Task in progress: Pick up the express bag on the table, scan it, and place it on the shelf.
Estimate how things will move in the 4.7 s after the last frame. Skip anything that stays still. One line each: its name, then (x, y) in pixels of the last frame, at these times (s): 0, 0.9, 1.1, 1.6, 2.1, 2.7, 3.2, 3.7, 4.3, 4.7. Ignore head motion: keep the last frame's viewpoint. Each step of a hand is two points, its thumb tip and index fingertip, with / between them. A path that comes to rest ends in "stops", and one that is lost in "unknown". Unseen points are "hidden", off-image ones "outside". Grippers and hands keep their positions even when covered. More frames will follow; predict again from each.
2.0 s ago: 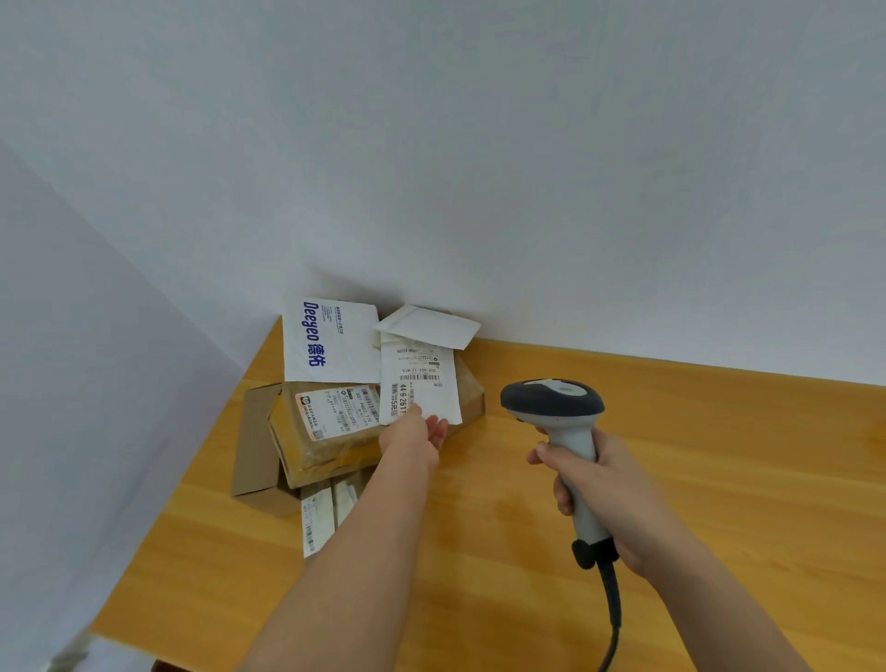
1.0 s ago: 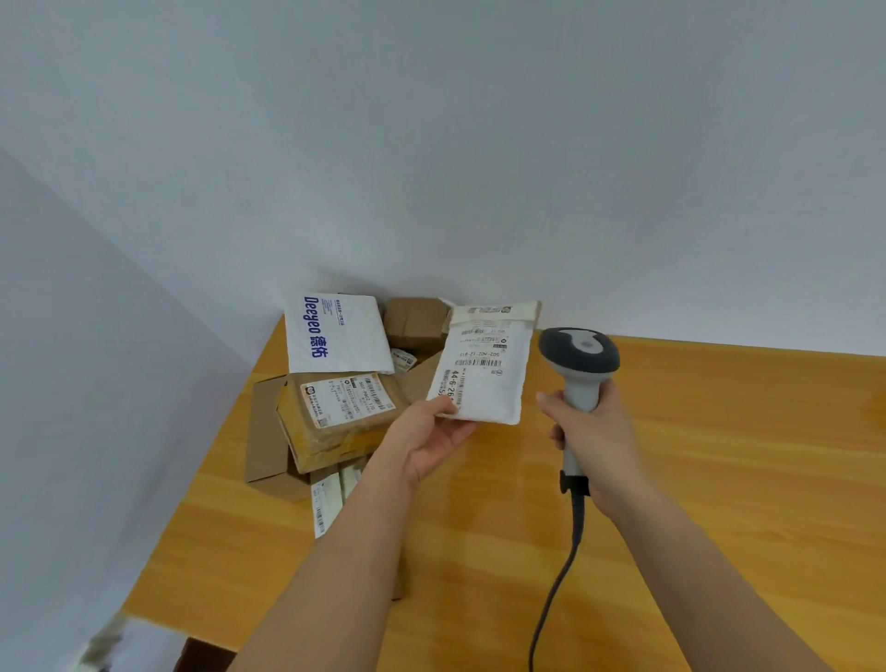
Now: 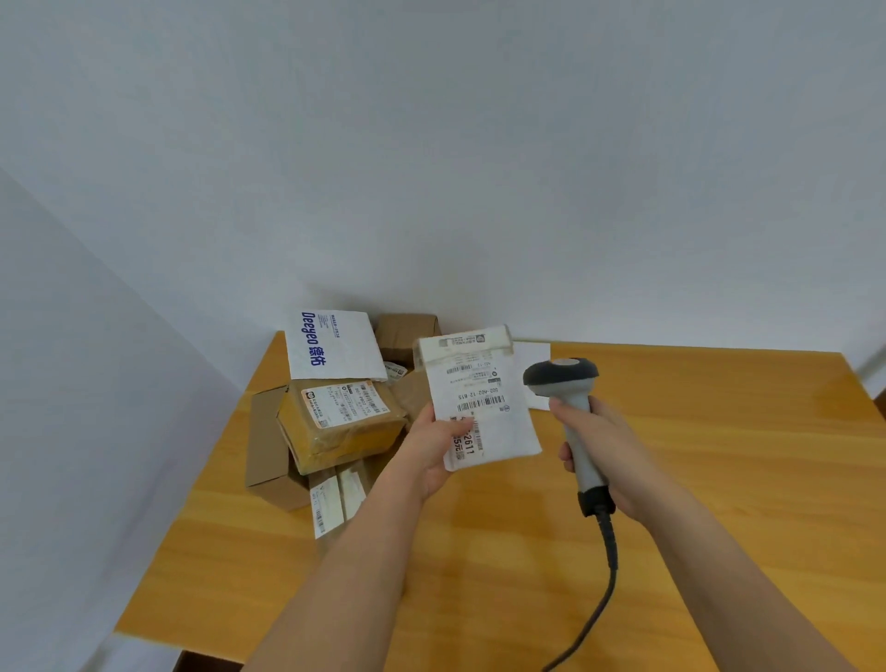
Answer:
gray and black barcode scanner: (572, 406) (520, 401) (510, 412) (426, 473) outside hidden hidden hidden hidden hidden
white padded mailer with yellowish tape: (478, 396) (409, 378) (397, 385) (262, 505) hidden hidden hidden hidden hidden hidden
left hand: (474, 428)/(465, 397) (425, 403)/(399, 380) (419, 411)/(394, 384) (287, 516)/(280, 496) outside unknown
right hand: (546, 398)/(546, 408) (502, 386)/(489, 400) (492, 395)/(480, 411) (379, 509)/(386, 477) outside unknown

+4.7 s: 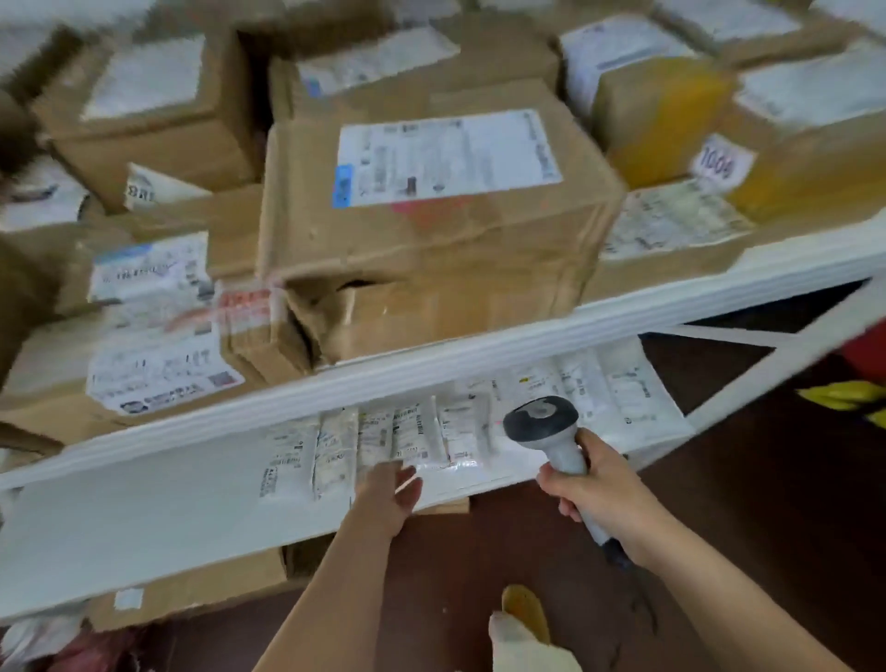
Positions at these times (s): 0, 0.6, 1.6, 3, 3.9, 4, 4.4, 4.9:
gray and black barcode scanner: (561, 450) hidden hidden outside hidden hidden hidden hidden
left hand: (402, 471)/(406, 464) outside outside outside outside outside outside outside
right hand: (537, 476)/(544, 450) outside unknown

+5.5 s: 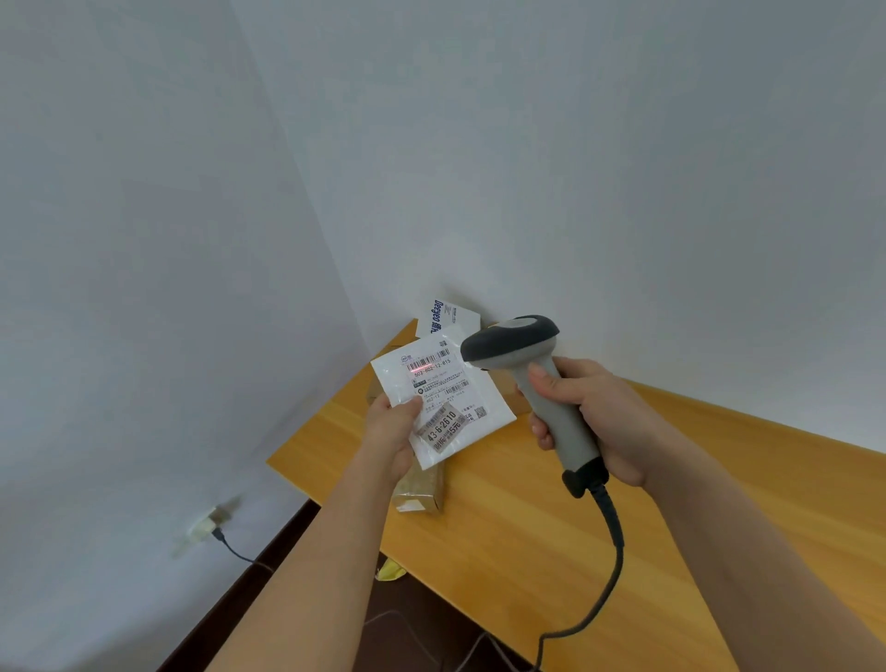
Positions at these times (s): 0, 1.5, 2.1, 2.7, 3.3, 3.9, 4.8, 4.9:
gray and black barcode scanner: (539, 384) outside hidden hidden hidden hidden outside outside

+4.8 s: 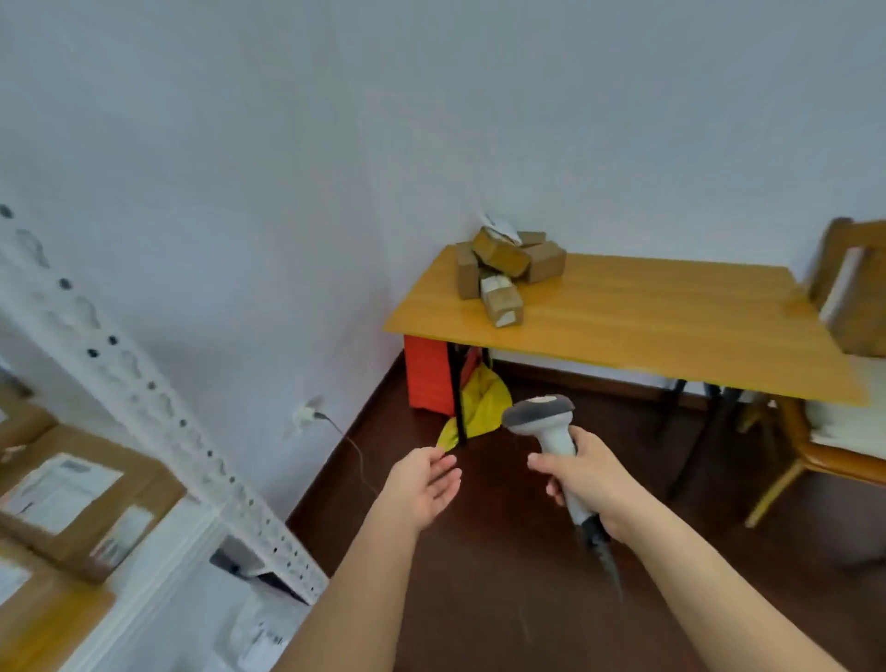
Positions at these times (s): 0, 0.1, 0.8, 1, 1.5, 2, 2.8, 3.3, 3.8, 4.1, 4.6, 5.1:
gray and black barcode scanner: (556, 443) (598, 392) (604, 242) (604, 229) (593, 201) (593, 207) (620, 204) (632, 194) (627, 188) (617, 182) (622, 162) (625, 174)
white Deeyeo mailer: (498, 227) (498, 227) (498, 227) (498, 227) (498, 227) (505, 223) (583, 206) (588, 207) (580, 217) (553, 205) (554, 209) (553, 228)
left hand: (445, 454)/(452, 449) (490, 410)/(496, 409) (514, 262)/(518, 261) (524, 249)/(525, 249) (501, 211)/(489, 219) (499, 216)/(494, 218) (570, 207)/(569, 208) (569, 191)/(573, 196) (572, 206)/(570, 208) (547, 201)/(544, 197) (545, 205)/(537, 202) (542, 227)/(536, 226)
right hand: (529, 460)/(535, 446) (571, 404)/(577, 392) (584, 246)/(590, 242) (587, 233)/(592, 231) (581, 205)/(583, 202) (580, 209)/(583, 209) (607, 192)/(613, 206) (613, 193)/(622, 194) (609, 187)/(615, 189) (611, 174)/(606, 184) (614, 155)/(609, 165) (618, 168)/(612, 179)

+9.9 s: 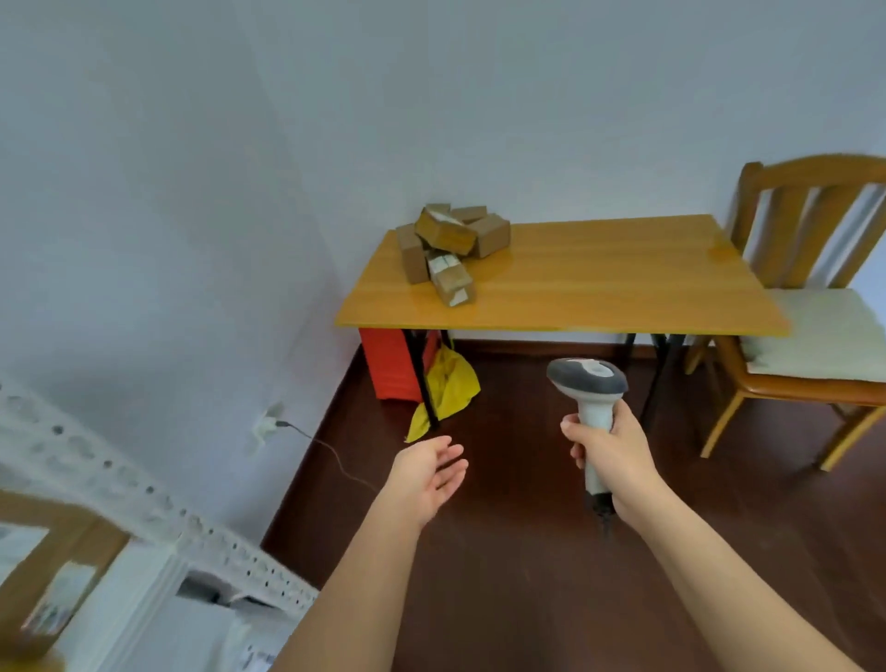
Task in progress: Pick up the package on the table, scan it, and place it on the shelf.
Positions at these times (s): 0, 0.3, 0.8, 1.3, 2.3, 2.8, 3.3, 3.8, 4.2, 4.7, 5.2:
gray and black barcode scanner: (595, 412) (555, 296) (543, 200) (525, 185) (532, 161) (539, 156) (528, 144) (526, 120) (524, 115) (522, 113) (514, 138)
cardboard box with yellow tape and white label: (446, 231) (446, 231) (446, 231) (446, 230) (499, 171) (504, 169) (482, 187) (465, 198) (464, 201) (464, 210) (437, 203)
left hand: (450, 447)/(454, 443) (447, 335)/(449, 335) (465, 247)/(467, 249) (447, 213)/(424, 244) (510, 172)/(512, 187) (498, 155)/(496, 171) (484, 175)/(481, 185) (473, 183)/(468, 196) (471, 185)/(465, 197) (469, 197)/(465, 207) (445, 190)/(446, 201)
right hand: (566, 422)/(577, 402) (534, 303)/(541, 294) (527, 205)/(532, 201) (514, 189)/(516, 189) (513, 146)/(528, 165) (519, 148)/(532, 157) (519, 139)/(518, 147) (518, 110)/(516, 127) (516, 103)/(513, 123) (514, 98)/(512, 123) (496, 144)/(499, 140)

